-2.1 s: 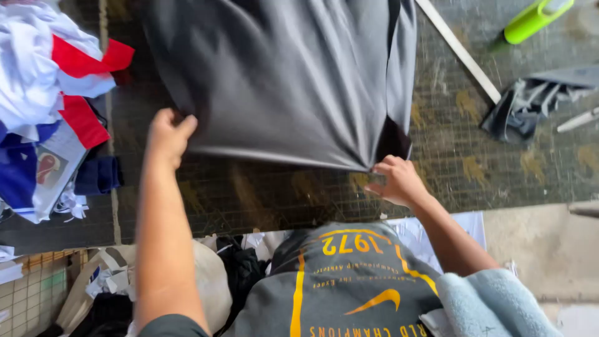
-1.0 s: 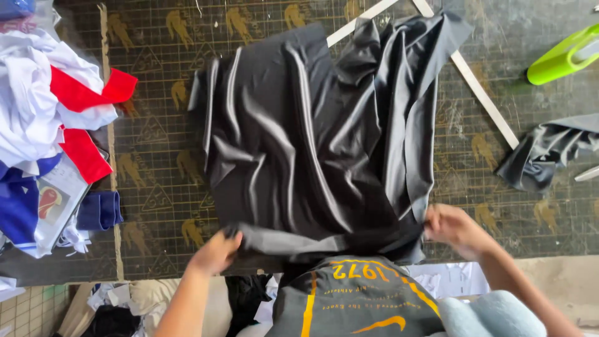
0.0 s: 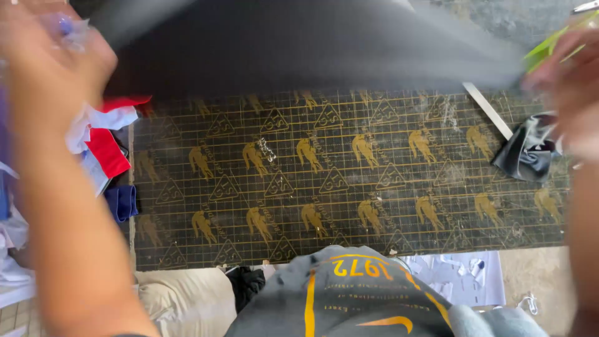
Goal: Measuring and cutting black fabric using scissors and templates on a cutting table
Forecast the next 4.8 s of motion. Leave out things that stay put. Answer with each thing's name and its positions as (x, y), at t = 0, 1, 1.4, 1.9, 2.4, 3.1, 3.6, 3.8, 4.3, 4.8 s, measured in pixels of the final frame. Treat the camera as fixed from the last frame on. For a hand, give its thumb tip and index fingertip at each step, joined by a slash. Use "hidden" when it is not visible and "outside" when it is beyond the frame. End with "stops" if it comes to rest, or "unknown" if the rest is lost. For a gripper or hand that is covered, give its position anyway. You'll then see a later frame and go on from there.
large black fabric piece: (299, 47) (301, 149) (313, 167) (332, 203) (341, 194) (340, 195) (348, 191) (349, 189) (349, 189) (350, 195)
right hand: (489, 106)/(497, 96) (386, 231)/(392, 234) (362, 254)/(362, 230) (380, 220)/(383, 204) (426, 156)/(439, 139) (422, 161)/(423, 162) (447, 151)/(445, 146) (441, 146)/(439, 139) (416, 156)/(428, 152) (423, 151)/(433, 148)

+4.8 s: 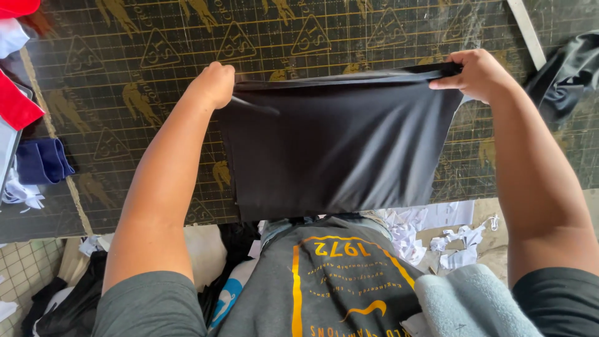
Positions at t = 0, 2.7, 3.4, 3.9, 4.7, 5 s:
large black fabric piece: (335, 145) hidden outside (310, 33) (306, 73) (321, 68)
left hand: (214, 89)/(226, 90) outside (215, 199)/(217, 196) (227, 239)/(228, 241) (267, 205)/(253, 189) (280, 199)/(262, 180)
right hand: (431, 86)/(445, 82) outside (386, 182)/(398, 172) (382, 226)/(393, 222) (380, 188)/(392, 174) (393, 183)/(406, 163)

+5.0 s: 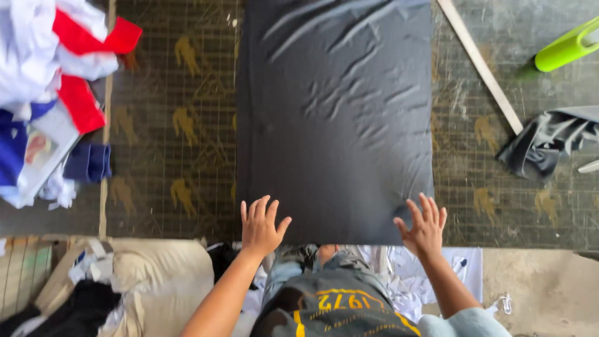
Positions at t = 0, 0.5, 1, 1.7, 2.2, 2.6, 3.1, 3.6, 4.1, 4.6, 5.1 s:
large black fabric piece: (335, 126) (346, 158) (340, 166) (341, 165) (343, 165) (338, 160) (334, 155) (334, 155) (340, 169) (336, 189) (342, 185)
L-shaped metal ruler: (473, 51) (473, 51) (473, 51) (494, 59) (508, 77) stops
left hand: (290, 214)/(276, 195) (275, 22)/outside (279, 21)/(270, 2) (298, 18)/outside (302, 22)/outside unknown
right hand: (395, 216)/(408, 196) (403, 43)/(424, 21) (411, 47)/(427, 30) outside (397, 13)/outside unknown

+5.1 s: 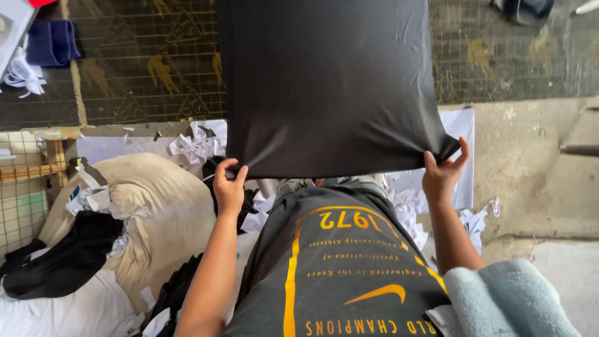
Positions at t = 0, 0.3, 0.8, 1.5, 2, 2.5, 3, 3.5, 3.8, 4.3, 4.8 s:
large black fabric piece: (329, 84) (331, 50) (329, 84) (320, 8) (321, 36) (322, 33) (322, 20) (320, 19) (322, 12) outside (316, 72)
left hand: (246, 167)/(235, 162) (229, 174)/(240, 158) (210, 170)/(212, 163) outside outside outside outside outside outside outside (111, 145)/(136, 144)
right hand: (429, 155)/(458, 146) (443, 164)/(444, 141) (472, 151)/(475, 146) outside outside outside outside outside outside outside unknown

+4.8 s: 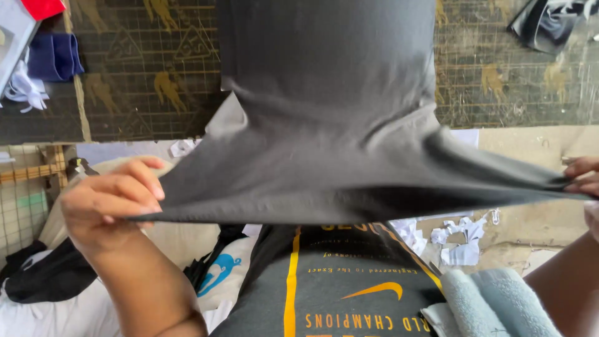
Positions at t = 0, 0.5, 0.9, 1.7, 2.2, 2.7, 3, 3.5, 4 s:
large black fabric piece: (329, 112) (332, 95) (333, 26) (330, 32) (330, 18) stops
left hand: (127, 223)/(150, 215) (167, 168)/(167, 157) outside outside outside (286, 57)/(266, 30) (272, 79)/(249, 53) (269, 98)/(244, 73) (273, 106)/(249, 82)

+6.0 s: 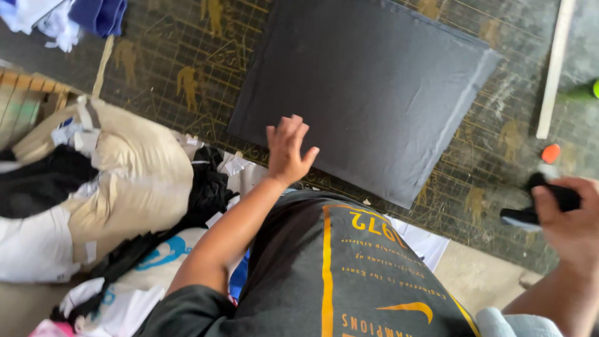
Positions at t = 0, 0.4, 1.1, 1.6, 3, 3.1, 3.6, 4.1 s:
small black fabric piece: (545, 201) (413, 221) (351, 123) (343, 114) hidden hidden (357, 95) (349, 115)
left hand: (319, 149)/(309, 128) (362, 203)/(379, 198) (301, 95)/(307, 74) (283, 126)/(286, 121) unknown
right hand: (548, 191)/(549, 184) (457, 239)/(457, 225) (427, 133)/(441, 116) (386, 167)/(387, 162) unknown

